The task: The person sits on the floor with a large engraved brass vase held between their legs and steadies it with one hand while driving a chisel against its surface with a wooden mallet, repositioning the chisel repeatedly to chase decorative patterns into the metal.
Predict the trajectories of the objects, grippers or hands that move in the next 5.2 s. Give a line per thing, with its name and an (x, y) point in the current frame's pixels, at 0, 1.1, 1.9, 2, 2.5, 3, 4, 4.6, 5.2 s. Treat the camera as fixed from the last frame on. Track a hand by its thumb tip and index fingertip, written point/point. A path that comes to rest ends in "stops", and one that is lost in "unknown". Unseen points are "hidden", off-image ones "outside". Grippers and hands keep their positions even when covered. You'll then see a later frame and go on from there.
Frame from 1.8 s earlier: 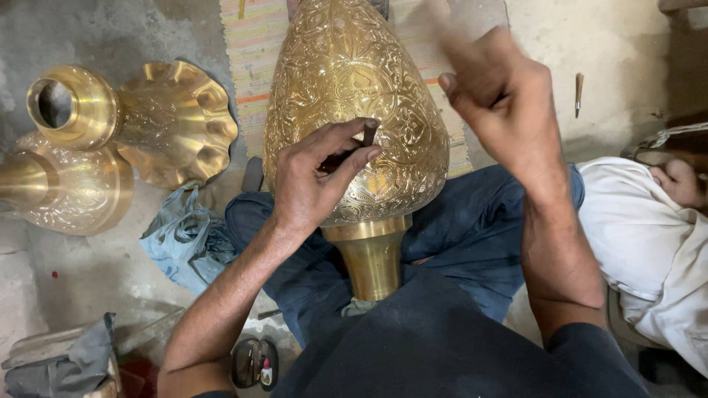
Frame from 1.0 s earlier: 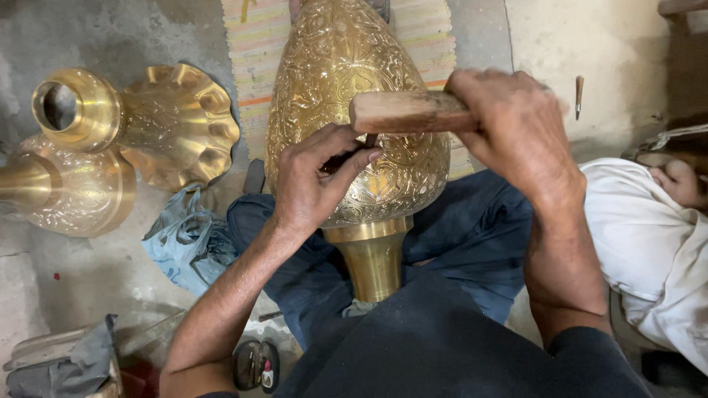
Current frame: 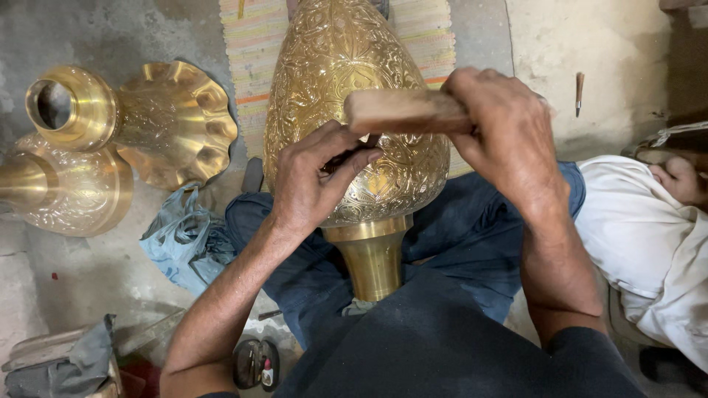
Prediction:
wooden mallet stick: (434, 112) (436, 120) (449, 123) (436, 133) (449, 140) (448, 136) (462, 127) (466, 126) (458, 127)
small metal chisel: (372, 142) (371, 147) (368, 145) (364, 149) (291, 158) (366, 164) hidden hidden hidden
left hand: (375, 158)/(369, 136) (375, 159)/(375, 129) (367, 164)/(366, 139) (363, 164)/(362, 135) (304, 159)/(287, 138) (374, 176)/(366, 153) (374, 176)/(369, 156) (379, 174)/(371, 156) (377, 173)/(369, 150)
right hand: (453, 116)/(458, 95) (453, 134)/(455, 110) (451, 131)/(466, 106) (450, 152)/(459, 119) (455, 153)/(464, 133) (455, 150)/(454, 121) (472, 135)/(473, 105) (478, 131)/(478, 104) (469, 140)/(471, 108)

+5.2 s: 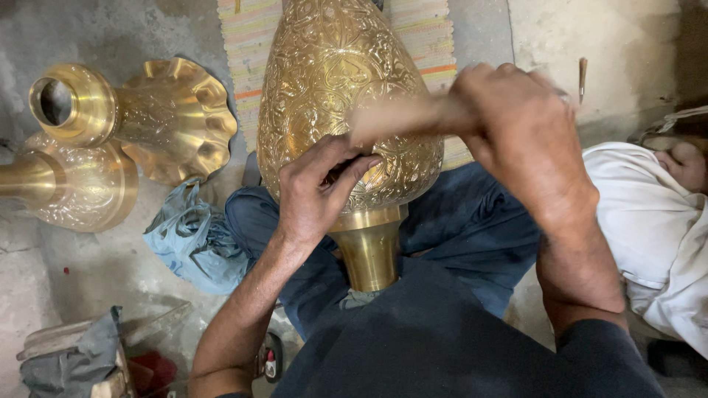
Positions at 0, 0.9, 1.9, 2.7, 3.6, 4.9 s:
wooden mallet stick: (451, 114) (456, 115) (474, 86) (455, 116) stops
right hand: (463, 127)/(464, 94) (464, 121)/(462, 97) (461, 116)/(485, 91) (463, 121)/(461, 90) stops

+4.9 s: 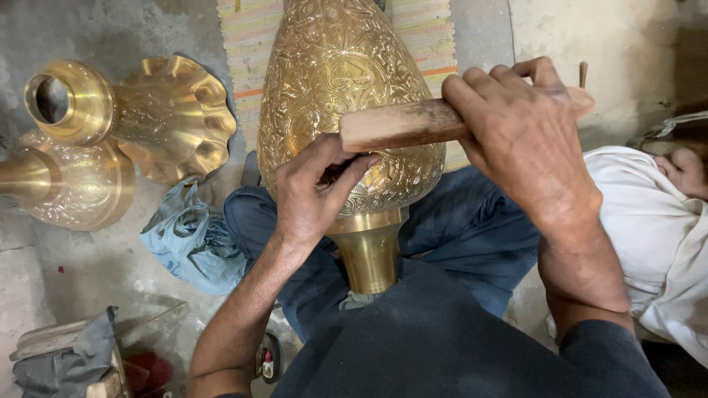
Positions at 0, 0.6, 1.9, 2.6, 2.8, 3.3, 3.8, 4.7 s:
wooden mallet stick: (454, 118) (437, 102) (450, 94) (445, 92) (445, 95) (447, 121) (456, 98) (460, 108)
left hand: (369, 162)/(355, 149) (373, 161)/(366, 136) (374, 159)/(364, 142) (374, 160)/(364, 139) (370, 162)/(364, 137) (371, 164)/(361, 141) stops
right hand: (461, 122)/(462, 95) (448, 114)/(454, 90) (453, 110)/(469, 85) (445, 124)/(461, 91) (441, 121)/(461, 91) (461, 132)/(456, 98) (464, 108)/(454, 68) (470, 119)/(467, 87)

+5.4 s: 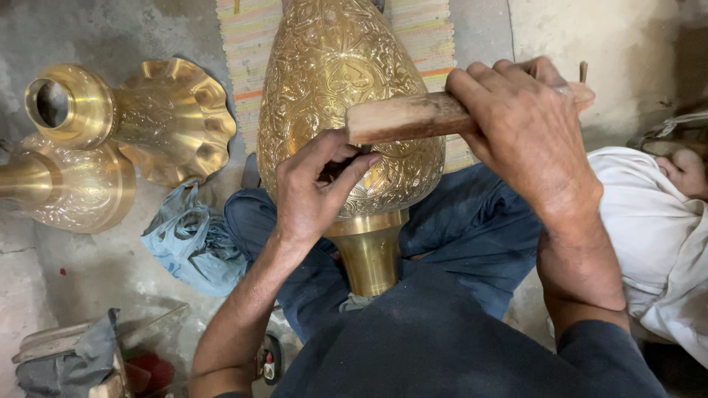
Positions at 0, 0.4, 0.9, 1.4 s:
wooden mallet stick: (459, 112) (460, 139) (473, 128) (470, 154)
small metal chisel: (365, 149) (253, 168) (259, 151) (270, 158)
left hand: (368, 160)/(354, 138) (251, 168)/(234, 161) (255, 127)/(269, 127) (265, 147)/(280, 136)
right hand: (461, 122)/(465, 92) (467, 153)/(463, 123) (447, 124)/(449, 107) (448, 129)/(444, 120)

